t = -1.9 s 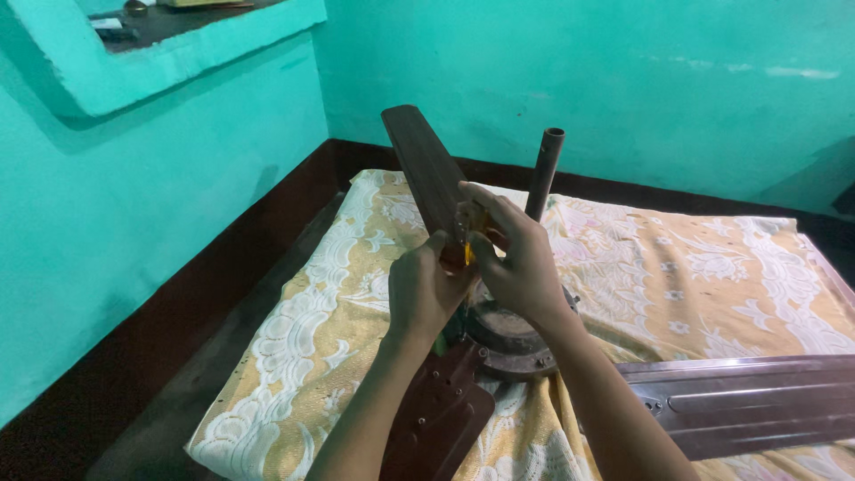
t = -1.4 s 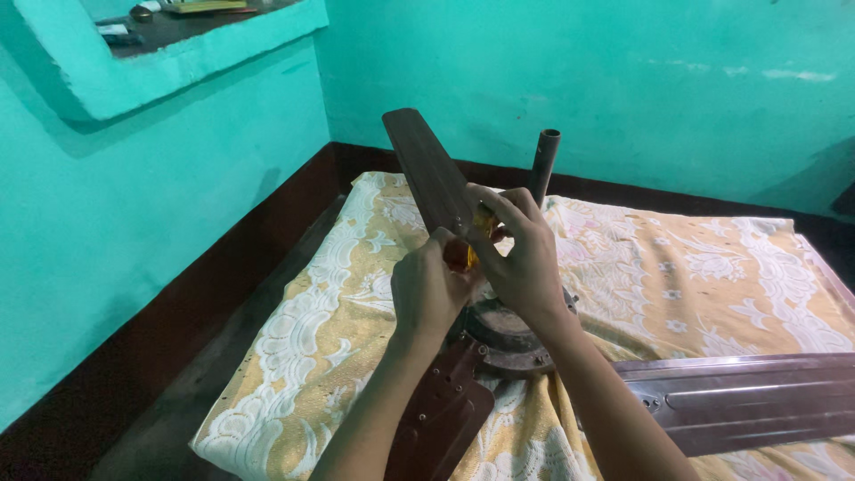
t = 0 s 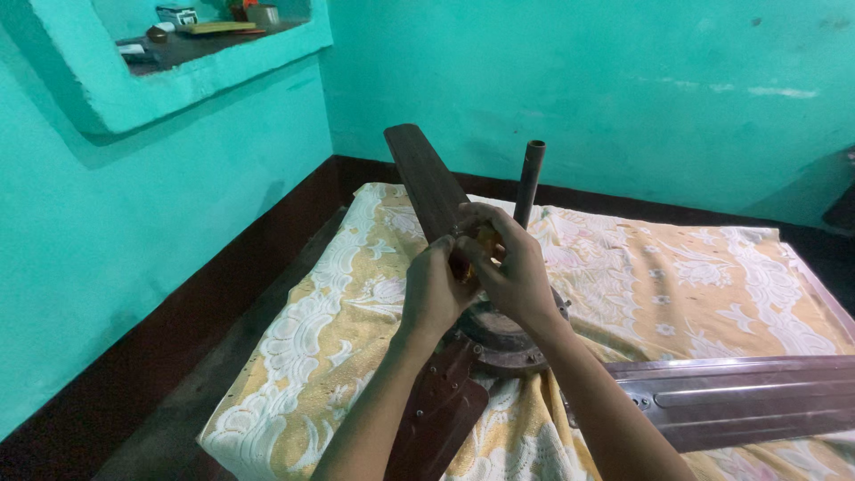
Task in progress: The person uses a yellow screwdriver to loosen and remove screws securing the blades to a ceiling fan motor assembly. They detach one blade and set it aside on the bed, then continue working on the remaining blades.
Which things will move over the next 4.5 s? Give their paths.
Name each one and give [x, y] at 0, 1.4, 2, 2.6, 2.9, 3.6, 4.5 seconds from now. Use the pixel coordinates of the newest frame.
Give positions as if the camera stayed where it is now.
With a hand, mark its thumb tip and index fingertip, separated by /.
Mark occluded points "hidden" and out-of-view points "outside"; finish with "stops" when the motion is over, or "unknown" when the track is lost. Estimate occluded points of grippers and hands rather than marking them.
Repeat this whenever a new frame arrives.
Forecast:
yellow-handled screwdriver: [478, 251] [404, 302] [417, 329] [427, 321] [424, 319] [439, 317] [462, 303]
brown fan blade: [425, 434] [425, 434] [396, 460] [403, 449] [401, 449] [431, 431] [456, 429]
left hand: [490, 268]/[471, 251] [411, 298]/[403, 285] [436, 363]/[405, 335] [445, 365]/[423, 344] [442, 363]/[423, 345] [456, 363]/[439, 340] [483, 314]/[474, 299]
right hand: [464, 245]/[463, 205] [467, 406]/[438, 373] [468, 367]/[437, 329] [469, 330]/[453, 317] [462, 322]/[455, 314] [576, 330]/[574, 320] [501, 320]/[495, 310]

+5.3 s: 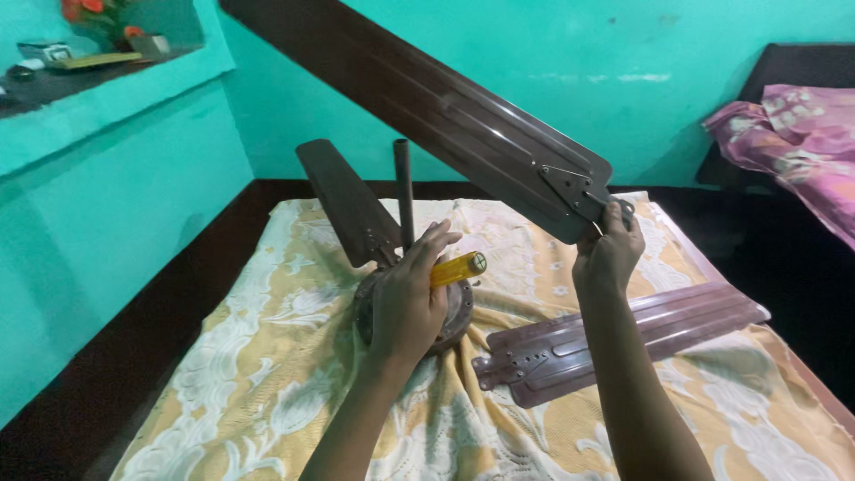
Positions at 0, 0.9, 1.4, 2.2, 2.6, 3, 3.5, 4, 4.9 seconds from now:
yellow-handled screwdriver: [434, 275] [540, 302] [560, 294] [473, 263] [460, 280] [466, 298] [484, 238] [473, 256] [497, 221]
brown fan blade: [434, 107] [568, 263] [558, 277] [543, 257] stops
left hand: [439, 270]/[454, 231] [539, 305]/[562, 282] [563, 295]/[583, 271] [494, 248]/[472, 233] [430, 240]/[397, 233] [413, 248]/[418, 249] [436, 264]/[399, 247] [427, 276]/[417, 259] [455, 262]/[465, 234]
right hand: [616, 205]/[611, 200] [722, 311]/[715, 307] [670, 322]/[695, 306] [480, 289]/[479, 283] [463, 283]/[468, 281] [464, 310]/[479, 318] [487, 249]/[492, 249] [477, 263]/[487, 268] [492, 235]/[484, 230]

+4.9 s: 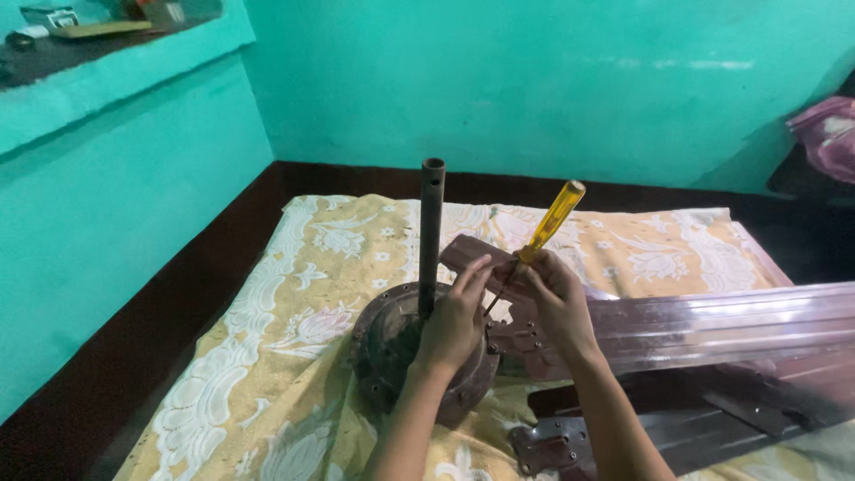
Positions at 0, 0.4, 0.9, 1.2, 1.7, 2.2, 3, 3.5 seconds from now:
yellow-handled screwdriver: [533, 249] [521, 257] [515, 257] [515, 257] [514, 257] [524, 255] [515, 260] [488, 263]
left hand: [475, 299]/[490, 264] [475, 299]/[491, 265] [471, 299]/[493, 269] [472, 299]/[493, 267] [477, 298]/[494, 267] [479, 298]/[497, 267] [493, 302]/[493, 262] [497, 298]/[488, 293]
right hand: [525, 267]/[515, 258] [517, 271]/[508, 261] [511, 273]/[505, 264] [508, 273]/[511, 260] [507, 273]/[512, 259] [516, 269]/[518, 259] [508, 274]/[517, 256] [483, 224]/[525, 166]

